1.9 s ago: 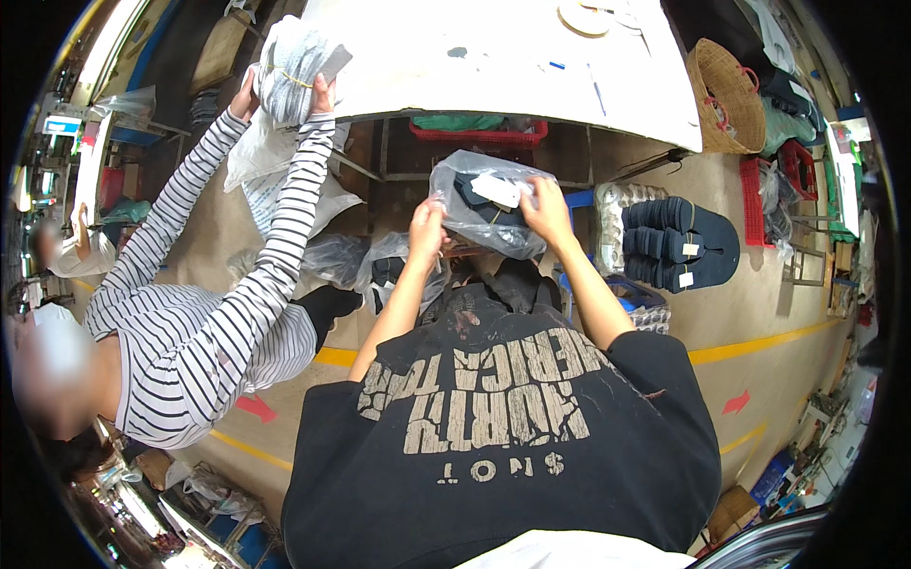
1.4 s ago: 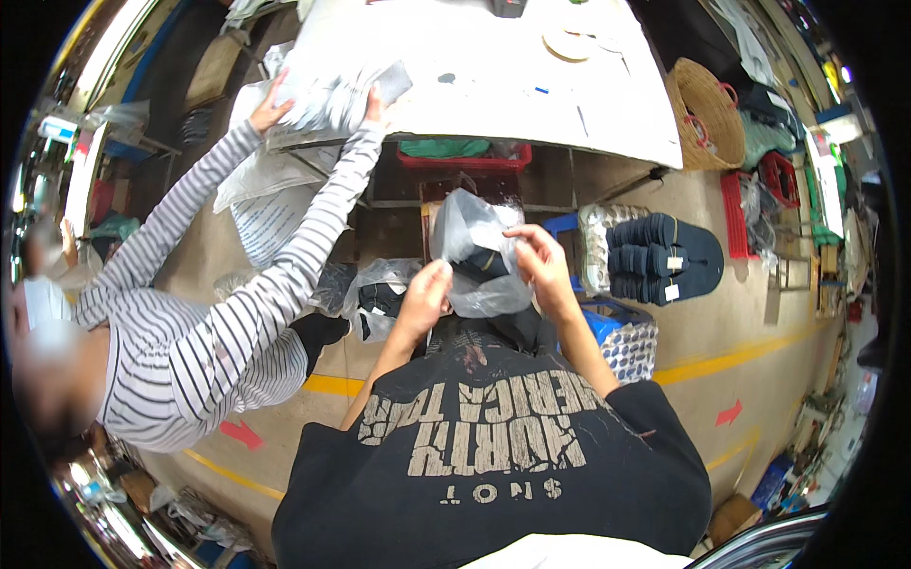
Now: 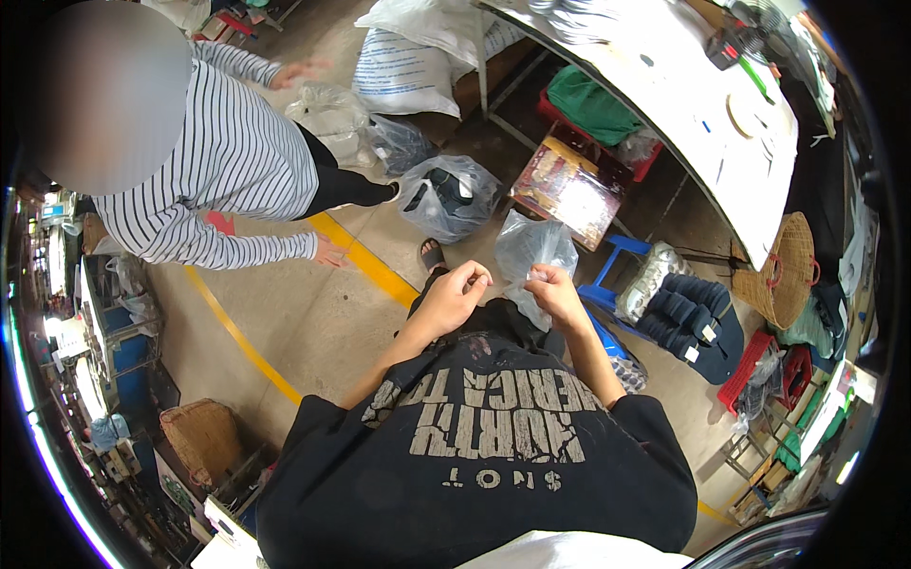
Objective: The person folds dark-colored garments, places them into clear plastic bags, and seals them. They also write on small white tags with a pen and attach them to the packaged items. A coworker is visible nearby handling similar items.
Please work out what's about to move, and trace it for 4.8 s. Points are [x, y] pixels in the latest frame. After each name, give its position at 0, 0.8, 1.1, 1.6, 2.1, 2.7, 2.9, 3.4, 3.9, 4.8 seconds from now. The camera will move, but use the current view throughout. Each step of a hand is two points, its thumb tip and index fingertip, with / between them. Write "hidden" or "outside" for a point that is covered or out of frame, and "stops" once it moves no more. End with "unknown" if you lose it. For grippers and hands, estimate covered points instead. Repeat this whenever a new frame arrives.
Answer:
small clear plastic bag of dark pieces: [538, 256] [378, 192] [366, 184] stops
white paper tag: hidden hidden hidden hidden hidden hidden [386, 228] [391, 244] [387, 261] [399, 266]
left hand: [485, 280]/[485, 285] [340, 270]/[346, 273] [338, 289]/[346, 291] [336, 285]/[343, 287] [364, 229]/[367, 230] [400, 195]/[396, 205] [410, 197]/[404, 213] [407, 223]/[401, 230] [399, 241]/[397, 241] [406, 237]/[404, 245]
right hand: [523, 284]/[528, 290] [342, 194]/[351, 197] [321, 179]/[330, 182] [419, 179]/[425, 180] [506, 288]/[506, 290] [468, 290]/[468, 290] [446, 220]/[449, 211] [460, 211]/[462, 204] [477, 192]/[481, 189] [453, 163]/[465, 169]

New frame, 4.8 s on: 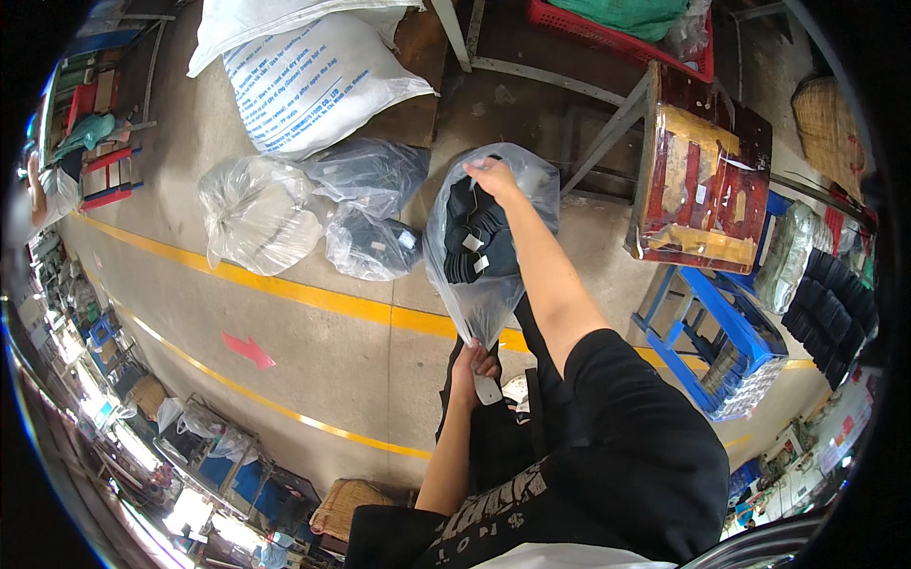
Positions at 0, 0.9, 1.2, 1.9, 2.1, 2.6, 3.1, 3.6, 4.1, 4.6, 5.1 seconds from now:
large clear plastic bag of dark bundles: [488, 230] [496, 309] [543, 407] [761, 541] [782, 510] [803, 461] [763, 397] [768, 395] [777, 411] [774, 409] [783, 417]
white paper tag: [487, 388] [393, 429] [463, 502] hidden hidden [772, 544] hidden hidden hidden hidden hidden
left hand: [472, 339]/[475, 350] [415, 385]/[408, 394] [447, 477]/[432, 479] unknown
right hand: [463, 170]/[481, 163] [528, 339]/[526, 344] [593, 441]/[571, 450] [789, 537]/[782, 538] [812, 497]/[808, 495] [826, 444]/[821, 445] [766, 413]/[768, 400] [771, 439]/[766, 418] [774, 431]/[773, 417] [766, 402]/[765, 396] [825, 393]/[822, 384]

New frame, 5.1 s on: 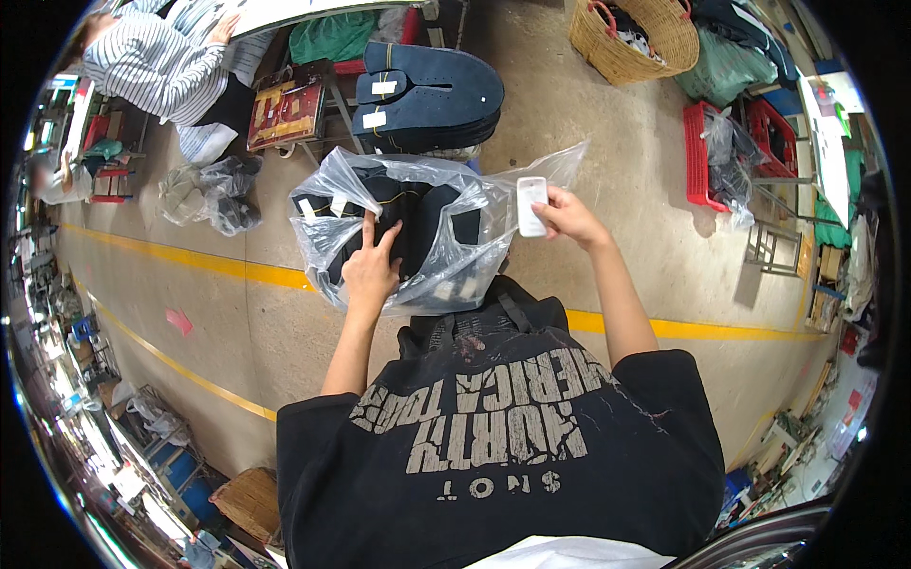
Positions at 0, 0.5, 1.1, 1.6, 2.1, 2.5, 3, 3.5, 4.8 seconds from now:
white paper tag: [531, 206] [566, 211] outside outside [845, 295] [714, 136] [515, 42] [415, 27] [391, 1]
left hand: [397, 264]/[400, 228] [262, 354]/[257, 328] outside/[391, 568] outside [790, 522]/[763, 538] unknown
right hand: [530, 205]/[527, 202] [572, 206]/[565, 195] unknown

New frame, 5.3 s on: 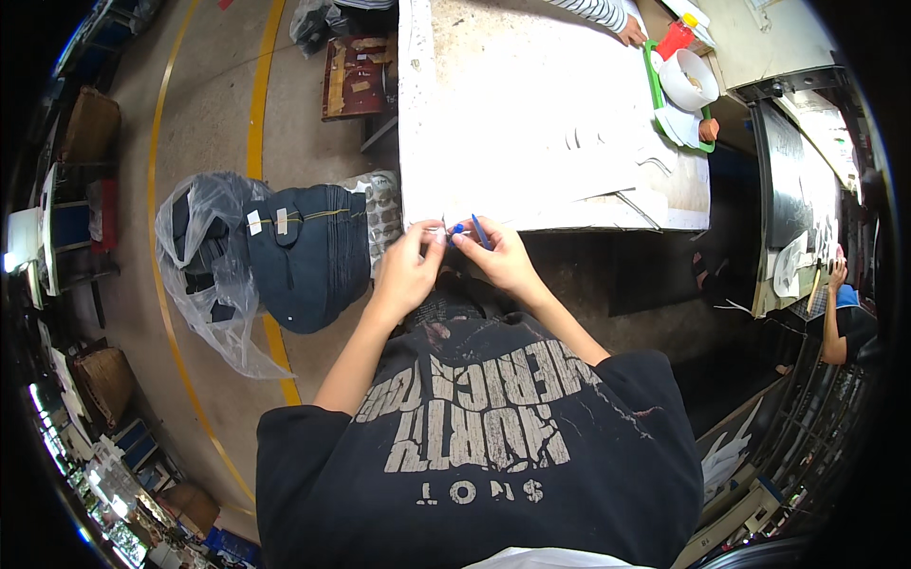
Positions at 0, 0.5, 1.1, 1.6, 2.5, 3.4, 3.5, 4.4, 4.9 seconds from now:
white paper tag: hidden hidden [377, 303] [379, 302] [378, 301] [406, 332] [405, 329] [400, 332] [406, 339]
blue and white pen: [480, 232] [476, 214] [485, 209] [478, 207] [471, 218] [512, 259] [507, 261] [450, 295] [453, 308]
blue pen cap: [457, 229] [425, 246] [455, 260] [452, 262] [448, 263] [423, 258] [418, 253] [395, 261] [408, 270]
left hand: [445, 237]/[434, 229] [420, 250]/[410, 247] [447, 261]/[438, 258] [447, 264]/[436, 261] [446, 265]/[435, 263] [417, 258]/[423, 253] [415, 255]/[421, 251] [390, 255]/[404, 247] [403, 259]/[411, 275]
right hand: [457, 238]/[453, 234] [475, 230]/[471, 221] [469, 182]/[456, 194] [448, 201]/[448, 195] [447, 203]/[445, 193] [480, 228]/[467, 258] [476, 231]/[465, 259] [426, 295]/[414, 274] [432, 292]/[410, 268]

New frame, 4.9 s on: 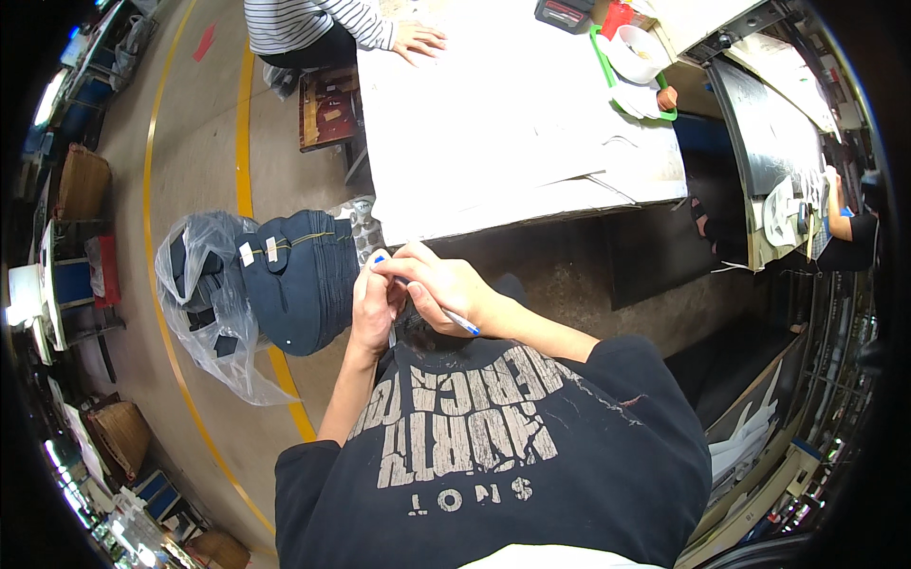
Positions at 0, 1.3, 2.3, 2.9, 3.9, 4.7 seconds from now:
white paper tag: [391, 336] [407, 181] hidden [432, 177] stops
blue and white pen: [434, 302] [567, 356] hidden hidden hidden hidden
left hand: [381, 262]/[391, 277] [409, 183]/[407, 157] [442, 243]/[455, 219] [475, 277]/[491, 272] [307, 306]/[315, 295] [240, 338]/[222, 323]
right hand: [410, 287]/[386, 265] [537, 348]/[520, 336] [524, 324]/[519, 321] [526, 335]/[520, 331] [471, 348]/[472, 335] [460, 374]/[446, 360]

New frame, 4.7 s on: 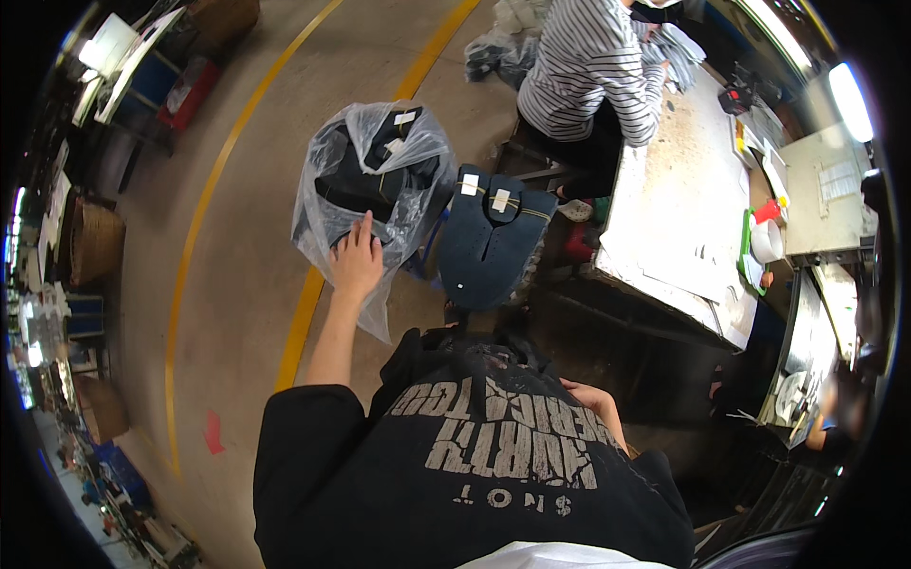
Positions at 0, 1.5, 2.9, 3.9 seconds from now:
stack of dark fabric pieces with white labels: [491, 239] [510, 246] [519, 259] [401, 238]
left hand: [375, 248]/[366, 221] [465, 212]/[466, 215] [477, 211]/[481, 230] unknown
right hand: [553, 399]/[540, 382] [552, 240]/[536, 240] [570, 263]/[549, 259] [482, 212]/[452, 190]

